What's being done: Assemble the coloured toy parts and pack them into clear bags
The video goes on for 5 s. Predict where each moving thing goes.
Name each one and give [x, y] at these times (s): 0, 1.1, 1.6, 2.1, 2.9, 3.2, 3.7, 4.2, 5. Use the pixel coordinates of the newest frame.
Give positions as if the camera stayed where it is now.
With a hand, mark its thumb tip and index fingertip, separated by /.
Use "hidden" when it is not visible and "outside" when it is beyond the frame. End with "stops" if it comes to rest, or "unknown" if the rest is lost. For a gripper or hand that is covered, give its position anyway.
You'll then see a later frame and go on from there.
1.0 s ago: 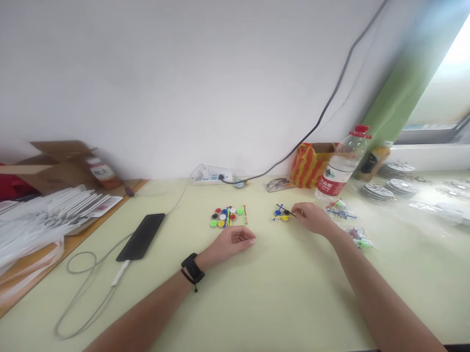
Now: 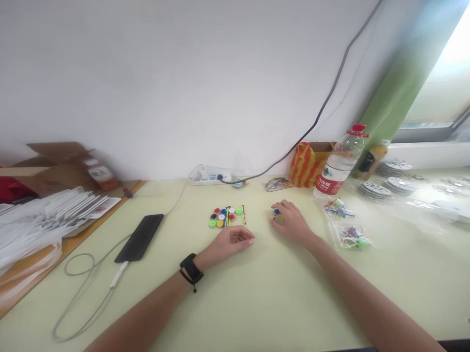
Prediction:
red plastic disc: [231, 217] [231, 217] hidden hidden hidden [241, 228] stops
left hand: [254, 243]/[254, 242] [254, 243]/[253, 241] [236, 218]/[235, 219] [233, 226]/[236, 219] [239, 230]/[245, 230] [241, 231]/[247, 226] [244, 234]/[244, 232] [245, 231]/[241, 226] [246, 232]/[243, 228]
right hand: [275, 220]/[271, 210] [293, 197]/[290, 196] [291, 203]/[288, 210] [265, 227]/[260, 226] [251, 248]/[241, 229] [251, 247]/[244, 229] [260, 225]/[256, 214] [265, 215]/[262, 212] [256, 243]/[247, 236]

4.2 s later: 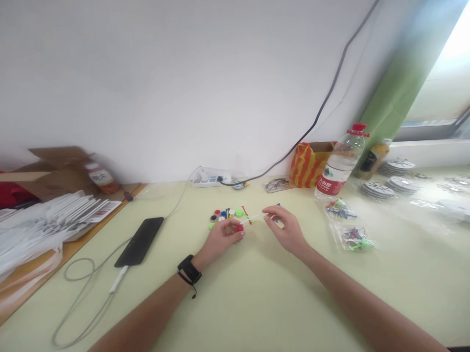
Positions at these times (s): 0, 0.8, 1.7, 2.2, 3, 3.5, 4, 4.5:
red plastic arrow: [247, 215] [247, 217] [251, 226] [253, 232] [255, 229] [256, 234] stops
left hand: [245, 234]/[242, 228] [246, 234]/[243, 230] [246, 236]/[244, 231] [247, 236]/[245, 231] [247, 236]/[245, 232] [249, 241]/[249, 233] [251, 243]/[254, 238] [251, 240]/[253, 236]
right hand: [266, 217]/[262, 214] [257, 246]/[247, 238] [257, 239]/[252, 241] [260, 235]/[257, 240] [259, 233]/[252, 231] [255, 237]/[247, 238] [253, 240]/[245, 242] [255, 236]/[250, 232]

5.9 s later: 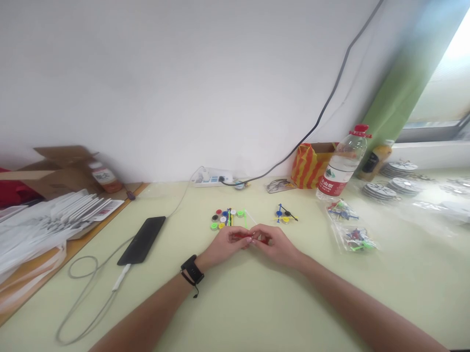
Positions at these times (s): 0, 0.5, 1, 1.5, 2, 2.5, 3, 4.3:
left hand: [253, 240]/[256, 240] [252, 237]/[255, 240] [252, 239]/[254, 239] [252, 237]/[254, 240] [252, 238]/[254, 240] [254, 243]/[255, 238] [254, 240]/[255, 235] [247, 233]/[246, 229]
right hand: [253, 241]/[247, 238] [253, 243]/[248, 239] [254, 241]/[249, 235] [254, 243]/[249, 236] [253, 241]/[254, 243] [258, 236]/[254, 241] [258, 239]/[255, 241] [258, 237]/[258, 209]

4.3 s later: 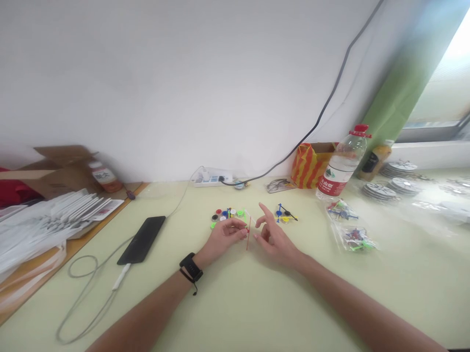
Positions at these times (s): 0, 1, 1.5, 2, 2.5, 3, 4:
right hand: [258, 236]/[258, 209] [256, 237]/[252, 235] [255, 241]/[253, 243] [256, 241]/[250, 238] [257, 241]/[253, 211] [257, 242]/[245, 220] [259, 230]/[270, 244]

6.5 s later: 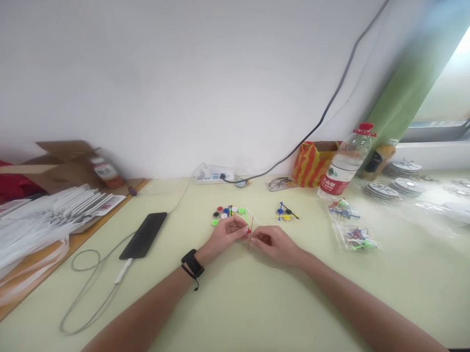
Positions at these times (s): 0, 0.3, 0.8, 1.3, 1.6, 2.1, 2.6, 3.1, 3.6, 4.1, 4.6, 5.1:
right hand: [254, 241]/[253, 246] [255, 240]/[248, 226] [256, 239]/[256, 243] [256, 237]/[254, 241] [257, 238]/[258, 246] [257, 238]/[262, 248] [257, 237]/[251, 213] [257, 238]/[250, 219] [255, 238]/[255, 240] [257, 238]/[251, 222] [257, 233]/[259, 243] [254, 238]/[253, 237]

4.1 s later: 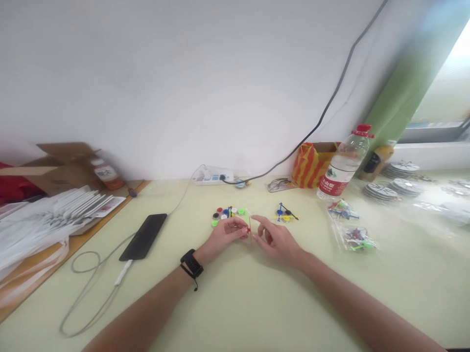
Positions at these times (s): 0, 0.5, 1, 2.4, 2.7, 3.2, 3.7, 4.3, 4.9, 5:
right hand: [257, 239]/[251, 223] [256, 234]/[259, 244] [253, 239]/[253, 238] [255, 242]/[264, 250] [256, 238]/[259, 246] [256, 241]/[248, 227] [255, 241]/[248, 230] [254, 243]/[257, 251] [254, 246]/[247, 241] [254, 247]/[250, 246]

